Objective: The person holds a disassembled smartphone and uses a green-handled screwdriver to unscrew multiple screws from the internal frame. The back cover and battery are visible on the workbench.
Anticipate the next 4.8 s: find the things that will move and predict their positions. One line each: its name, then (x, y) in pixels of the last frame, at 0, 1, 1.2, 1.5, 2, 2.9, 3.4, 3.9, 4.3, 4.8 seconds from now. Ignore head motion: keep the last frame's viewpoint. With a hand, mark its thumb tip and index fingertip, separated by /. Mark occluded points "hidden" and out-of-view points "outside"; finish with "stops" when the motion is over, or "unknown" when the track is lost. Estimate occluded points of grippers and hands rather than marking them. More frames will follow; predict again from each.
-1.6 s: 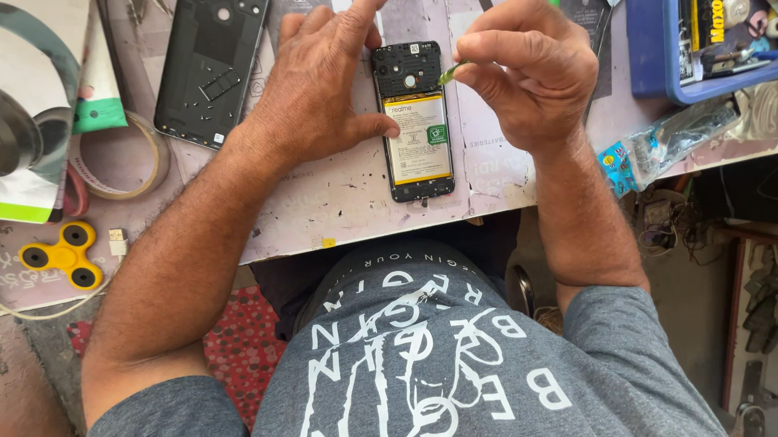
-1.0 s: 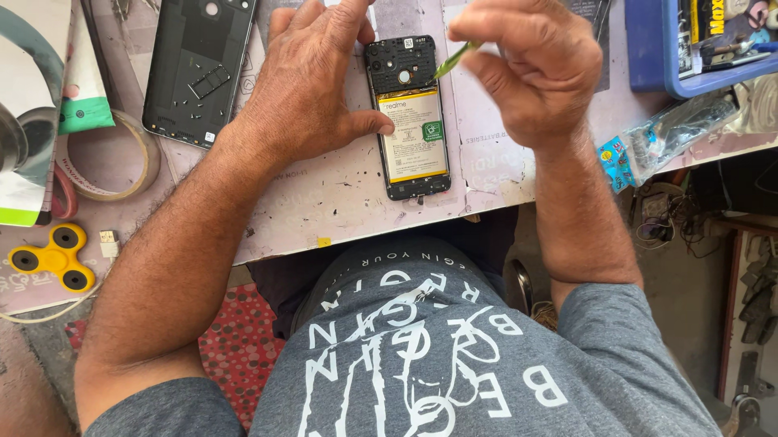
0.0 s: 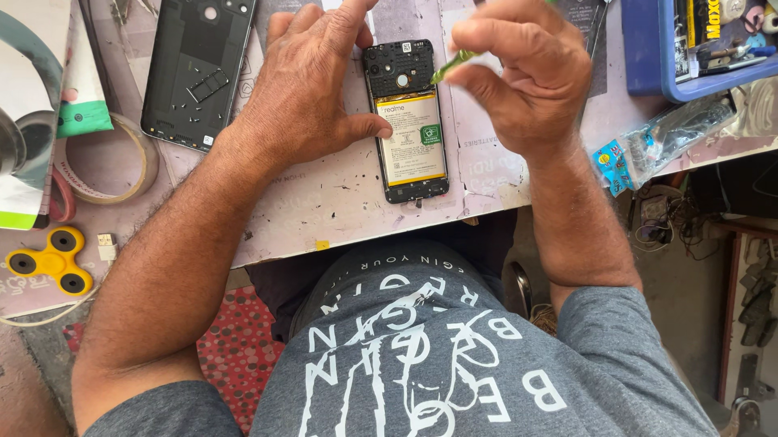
green-handled screwdriver: (459, 59) (452, 60) (456, 59) (455, 51) (462, 54) (461, 51) (459, 48) (466, 52) (439, 54) (458, 25)
left hand: (384, 134)/outside (384, 130)/(373, 25) (385, 131)/(374, 22) (385, 129)/(378, 15) (390, 114)/(383, 85) (387, 107)/(382, 83) (387, 104)/(383, 83) (393, 108)/(390, 82) (395, 86)/(386, 81) (210, 97)/(196, 87)
right hand: (452, 71)/(461, 37) (448, 62)/(456, 36) (453, 58)/(464, 29) (452, 59)/(464, 20) (462, 49)/(483, 16) (460, 46)/(480, 10) (459, 49)/(476, 16) (468, 50)/(491, 15) (448, 56)/(469, 25) outside

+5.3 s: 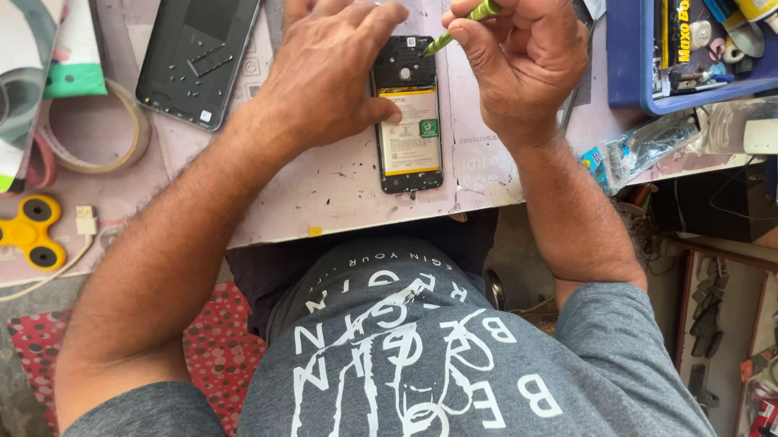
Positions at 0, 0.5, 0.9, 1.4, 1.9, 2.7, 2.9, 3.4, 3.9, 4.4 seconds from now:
green-handled screwdriver: (457, 29) (470, 24) (472, 18) (466, 17) (433, 35) (448, 14) (455, 11) (451, 14) (449, 19) (457, 14)
left hand: (397, 113)/(400, 7) (386, 109)/outside (389, 114)/outside stops
right hand: (456, 26)/outside (470, 19)/outside (474, 14)/outside (470, 10)/outside (439, 36)/(456, 13) (449, 20)/outside (454, 7)/outside stops

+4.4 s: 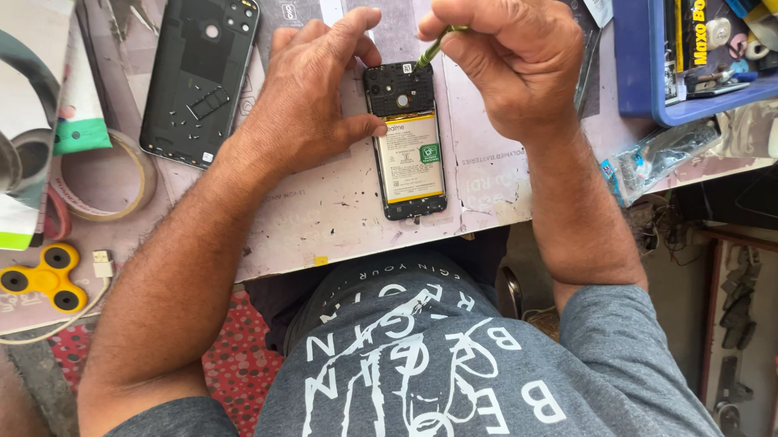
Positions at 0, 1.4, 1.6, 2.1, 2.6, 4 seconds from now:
green-handled screwdriver: (439, 42) (431, 52) (430, 51) (477, 99) (449, 22) (444, 12)
left hand: (380, 132)/(377, 15) (379, 129)/(373, 10) (383, 128)/(378, 10) (419, 162)/(431, 60) (387, 114)/outside (382, 110)/outside
right hand: (437, 39)/(438, 20) (435, 49)/(439, 28) (436, 47)/(448, 32) (484, 93)/(495, 70) (450, 19)/outside (445, 10)/outside

